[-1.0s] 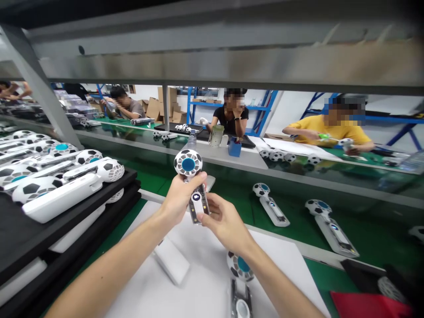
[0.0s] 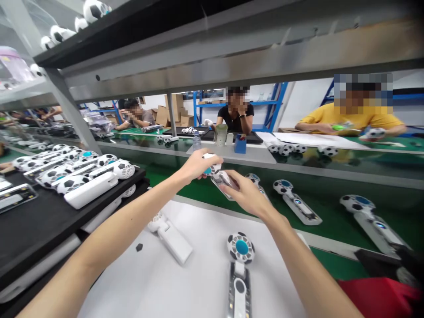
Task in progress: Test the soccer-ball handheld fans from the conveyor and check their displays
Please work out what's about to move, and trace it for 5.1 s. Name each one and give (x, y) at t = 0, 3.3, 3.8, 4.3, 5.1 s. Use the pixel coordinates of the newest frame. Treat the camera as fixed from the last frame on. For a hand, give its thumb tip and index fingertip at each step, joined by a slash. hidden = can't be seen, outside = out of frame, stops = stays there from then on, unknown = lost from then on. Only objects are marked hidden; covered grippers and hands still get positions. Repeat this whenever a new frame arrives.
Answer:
soccer-ball handheld fan: (219, 177) hidden hidden (364, 207) (364, 207)
soccer-ball handheld fan: (170, 237) hidden (279, 151) (284, 147) (249, 162)
soccer-ball handheld fan: hidden (157, 178) (174, 174) (193, 170) (189, 174)
left hand: (223, 159)/(218, 160) (154, 157)/(153, 153) unknown

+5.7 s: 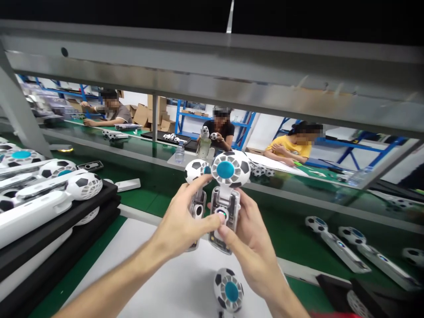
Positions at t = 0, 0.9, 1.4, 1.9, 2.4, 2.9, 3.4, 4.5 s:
soccer-ball handheld fan: (227, 203) (226, 207) (243, 205) (255, 203) (229, 204) (254, 222) (254, 222) hidden
soccer-ball handheld fan: (197, 202) (197, 195) (177, 190) (184, 199) (176, 195) (192, 205) (208, 201) (244, 192)
soccer-ball handheld fan: (124, 185) (124, 185) (124, 185) (124, 185) (124, 185) (124, 185) (162, 201) (186, 186)
left hand: (221, 214)/(212, 175) (223, 219)/(214, 181) (188, 181)/(172, 161) (191, 182)/(200, 191) (192, 186)/(180, 176) (185, 170)/(197, 178) (176, 203)/(174, 194) (184, 189)/(191, 179)

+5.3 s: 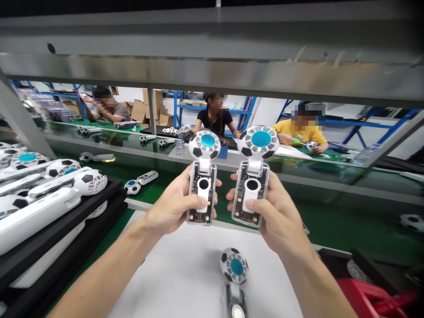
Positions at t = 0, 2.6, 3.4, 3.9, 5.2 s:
soccer-ball handheld fan: (253, 178) hidden (301, 211) stops
soccer-ball handheld fan: (203, 178) (154, 176) (183, 195) (193, 202) (194, 257)
soccer-ball handheld fan: (141, 182) (141, 182) hidden hidden (212, 195)
left hand: (212, 203)/(214, 179) (175, 167)/(169, 166) (200, 183)/(185, 166) (201, 178)/(194, 169) (179, 193)/(175, 191)

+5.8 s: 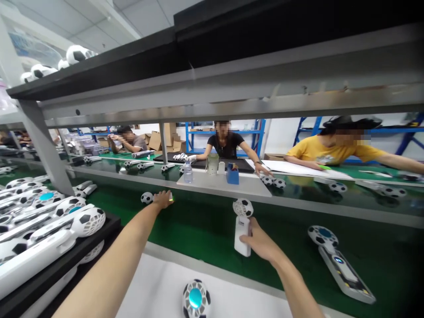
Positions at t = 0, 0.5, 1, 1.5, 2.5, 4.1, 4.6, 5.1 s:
soccer-ball handheld fan: (243, 226) (214, 226) (225, 223) (249, 241) (239, 238) (274, 249) (266, 252) (262, 253)
soccer-ball handheld fan with glowing lights: (157, 198) (167, 190) (177, 199) (133, 242) (136, 247) hidden (144, 226) (108, 215)
left hand: (174, 199)/(172, 193) (182, 188)/(180, 184) (183, 190)/(188, 192) (157, 226)/(183, 209) (189, 267)/(191, 212) unknown
right hand: (243, 236)/(242, 221) (216, 237)/(219, 233) (224, 220)/(223, 221) (264, 250)/(241, 224) (238, 266)/(233, 219) (250, 261)/(265, 242) unknown

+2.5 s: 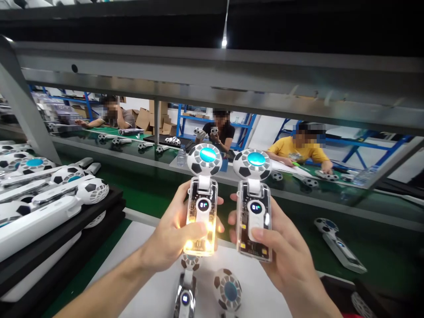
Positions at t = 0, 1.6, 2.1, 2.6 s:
soccer-ball handheld fan: (254, 204) (283, 209) (264, 216) (253, 220)
soccer-ball handheld fan with glowing lights: (202, 200) hidden (164, 194) (126, 185)
right hand: (249, 223)/(241, 194) (258, 220)/(269, 208) unknown

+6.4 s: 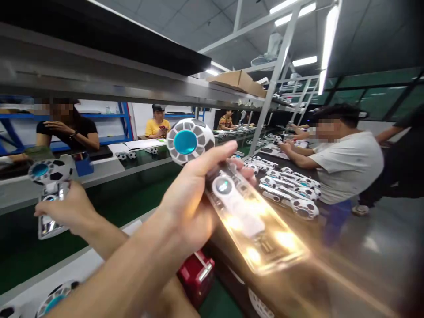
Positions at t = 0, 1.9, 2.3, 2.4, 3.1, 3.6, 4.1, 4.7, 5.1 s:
soccer-ball handheld fan: hidden (77, 175) (44, 179) (9, 189) outside outside outside outside outside
soccer-ball handheld fan with glowing lights: (229, 190) hidden (46, 223) (1, 236) stops

